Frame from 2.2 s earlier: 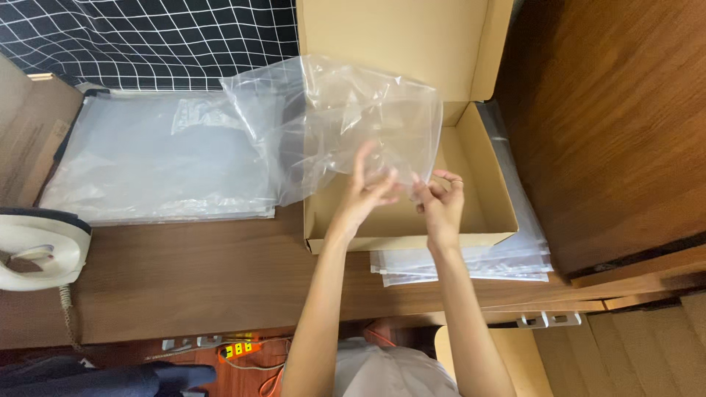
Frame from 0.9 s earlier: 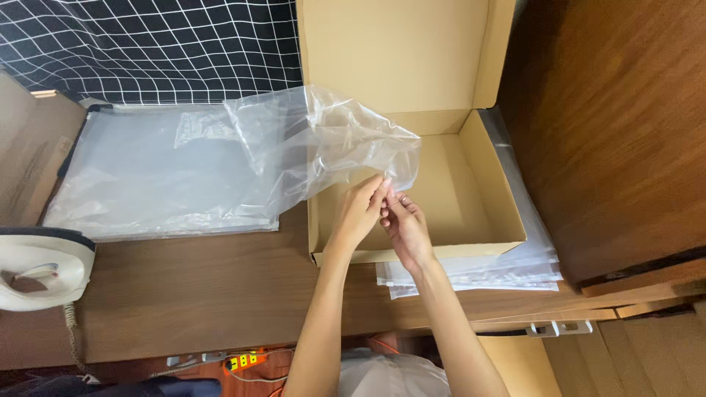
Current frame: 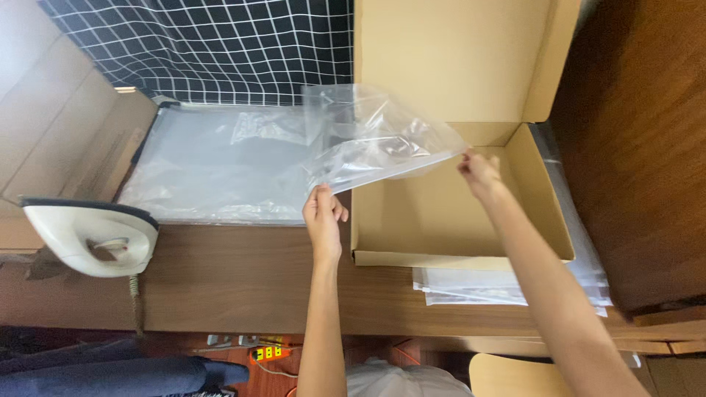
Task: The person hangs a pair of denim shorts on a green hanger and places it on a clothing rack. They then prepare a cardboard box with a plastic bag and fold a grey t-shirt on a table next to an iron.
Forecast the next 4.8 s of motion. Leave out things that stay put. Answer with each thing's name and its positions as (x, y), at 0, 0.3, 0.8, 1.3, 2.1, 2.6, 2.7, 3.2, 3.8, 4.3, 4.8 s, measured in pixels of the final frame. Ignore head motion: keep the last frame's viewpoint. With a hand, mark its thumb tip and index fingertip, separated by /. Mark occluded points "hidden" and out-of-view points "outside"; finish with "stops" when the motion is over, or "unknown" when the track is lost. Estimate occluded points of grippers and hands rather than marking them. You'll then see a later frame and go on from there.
clear plastic zip bag: (373, 141) (374, 137) (379, 136) (404, 161) (423, 198) (431, 205) (435, 197) (429, 194) (424, 198) (386, 212) (277, 167)
left hand: (328, 184)/(337, 200) (316, 188)/(321, 208) (304, 180)/(342, 181) (275, 183)/(276, 186) (290, 182)/(280, 180) (308, 170)/(310, 172) (306, 175)/(313, 175) (287, 183)/(289, 185) (299, 186)/(300, 192) (253, 152)/(282, 172) (174, 105)/(176, 105)
right hand: (462, 148)/(465, 152) (472, 147)/(485, 153) (431, 160)/(427, 161) (500, 195)/(503, 198) (529, 204)/(522, 198) (571, 179)/(570, 183) (578, 176)/(581, 186) (567, 172)/(570, 178) (563, 176)/(566, 175) (503, 162)/(500, 166) (353, 141)/(367, 118)

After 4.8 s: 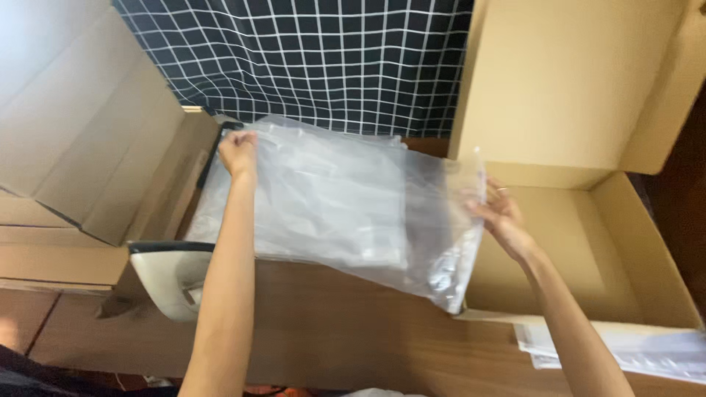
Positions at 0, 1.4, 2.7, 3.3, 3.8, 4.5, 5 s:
clear plastic zip bag: (359, 210) (302, 196) stops
brown cardboard mailer box: (557, 221) (557, 221) (557, 221) (528, 217) (525, 210) (570, 262) (567, 258)
left hand: (255, 139)/(256, 140) (284, 208)/(266, 201) (468, 151)/(451, 156) (454, 160)/(455, 167) (450, 190)/(441, 188) (513, 305)/(484, 273) (492, 317)/(475, 302)
right hand: (471, 199)/(484, 174) (376, 187)/(396, 174) (609, 213)/(615, 207) (652, 166)/(649, 172) (635, 199)/(638, 195) outside outside

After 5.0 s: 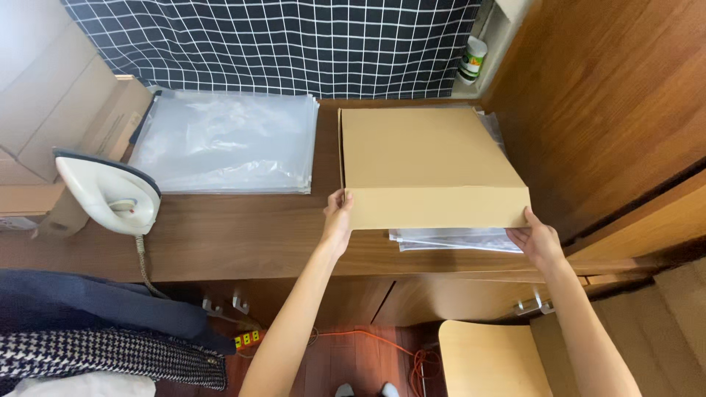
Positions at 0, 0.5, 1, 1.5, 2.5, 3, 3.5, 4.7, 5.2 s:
brown cardboard mailer box: (428, 168) (424, 170) (424, 175) (422, 176) (425, 169) (424, 160) (486, 303) outside outside
left hand: (349, 190)/(345, 189) (356, 213)/(349, 216) (357, 210)/(343, 222) (357, 212)/(340, 216) (366, 192)/(348, 205) (343, 236)/(332, 225) (363, 325)/(366, 292) outside outside
right hand: (527, 205)/(524, 215) (521, 226)/(521, 231) (522, 227)/(524, 237) (518, 231)/(519, 236) (512, 194)/(518, 204) (535, 241)/(524, 223) outside/(581, 392) unknown

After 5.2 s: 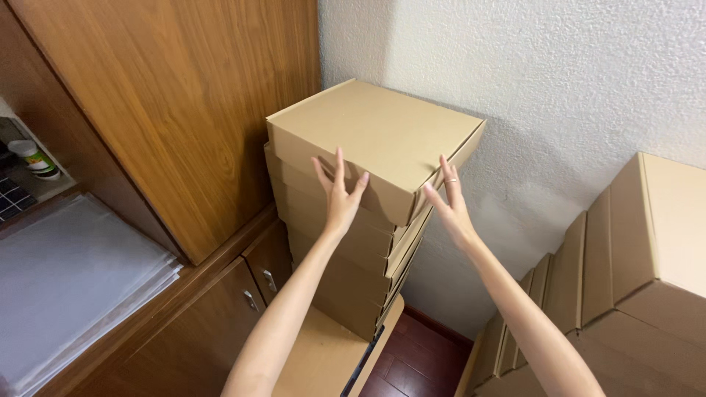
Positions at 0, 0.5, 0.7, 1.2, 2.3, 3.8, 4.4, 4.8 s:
brown cardboard mailer box: (375, 143) (361, 132) (352, 135) (372, 144) (372, 144) hidden hidden hidden
stack of frosted plastic bags: (72, 281) (72, 281) (72, 281) (72, 281) (9, 277) outside hidden hidden
left hand: (367, 173)/(334, 147) (369, 170)/(355, 152) (359, 172)/(344, 153) (222, 245)/(224, 242) (3, 336)/outside outside unknown
right hand: (430, 179)/(449, 153) (393, 194)/(416, 158) (383, 198)/(406, 159) (297, 241)/(291, 223) (115, 296)/(147, 282) outside unknown

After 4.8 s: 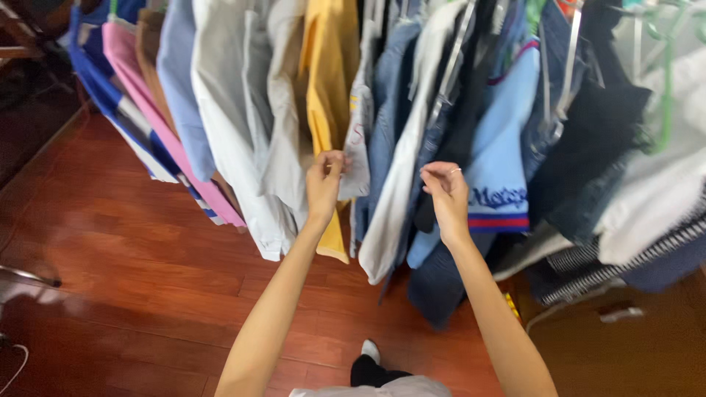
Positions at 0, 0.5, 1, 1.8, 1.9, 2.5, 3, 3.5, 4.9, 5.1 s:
grey doodle-print t-shirt: (357, 138) (356, 120) (336, 105) (351, 101) (355, 101) (354, 124) (347, 148) (345, 166) (357, 195) (359, 204)
silver metal hanger: hidden outside outside outside outside outside (352, 22) (349, 30) (363, 36) (363, 36)
left hand: (340, 156)/(347, 156) (366, 123)/(342, 107) (320, 134)/(319, 127) (355, 80)/(356, 68) (365, 71)/(360, 52) (367, 73)/(355, 89) (357, 127)/(355, 123) (356, 117)/(345, 121) (378, 132)/(380, 148) (375, 136)/(377, 147)
right hand: (423, 175)/(425, 170) (394, 143)/(402, 126) (348, 128)/(337, 114) (362, 104)/(360, 115) (375, 101)/(368, 118) (367, 110)/(367, 118) (335, 77)/(336, 60) (338, 80)/(354, 48) (363, 155)/(363, 167) (363, 163)/(361, 167)

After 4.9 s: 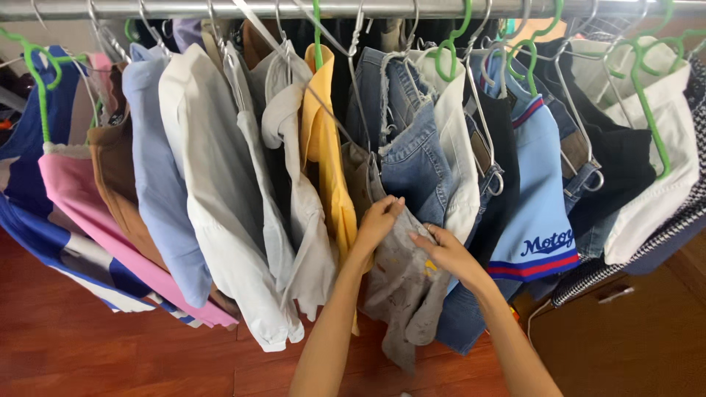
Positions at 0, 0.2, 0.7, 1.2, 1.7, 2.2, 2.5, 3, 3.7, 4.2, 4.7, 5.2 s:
grey doodle-print t-shirt: (399, 270) (401, 277) (432, 282) (537, 337) outside outside outside outside outside outside outside outside
left hand: (402, 199)/(403, 212) (396, 202)/(398, 211) (415, 206)/(417, 204) (536, 281)/(514, 239) (675, 355)/(684, 328) outside outside outside outside outside outside outside
right hand: (409, 234)/(410, 245) (407, 240)/(402, 243) (455, 259)/(457, 264) (599, 300)/(604, 288) outside outside outside outside outside outside outside outside

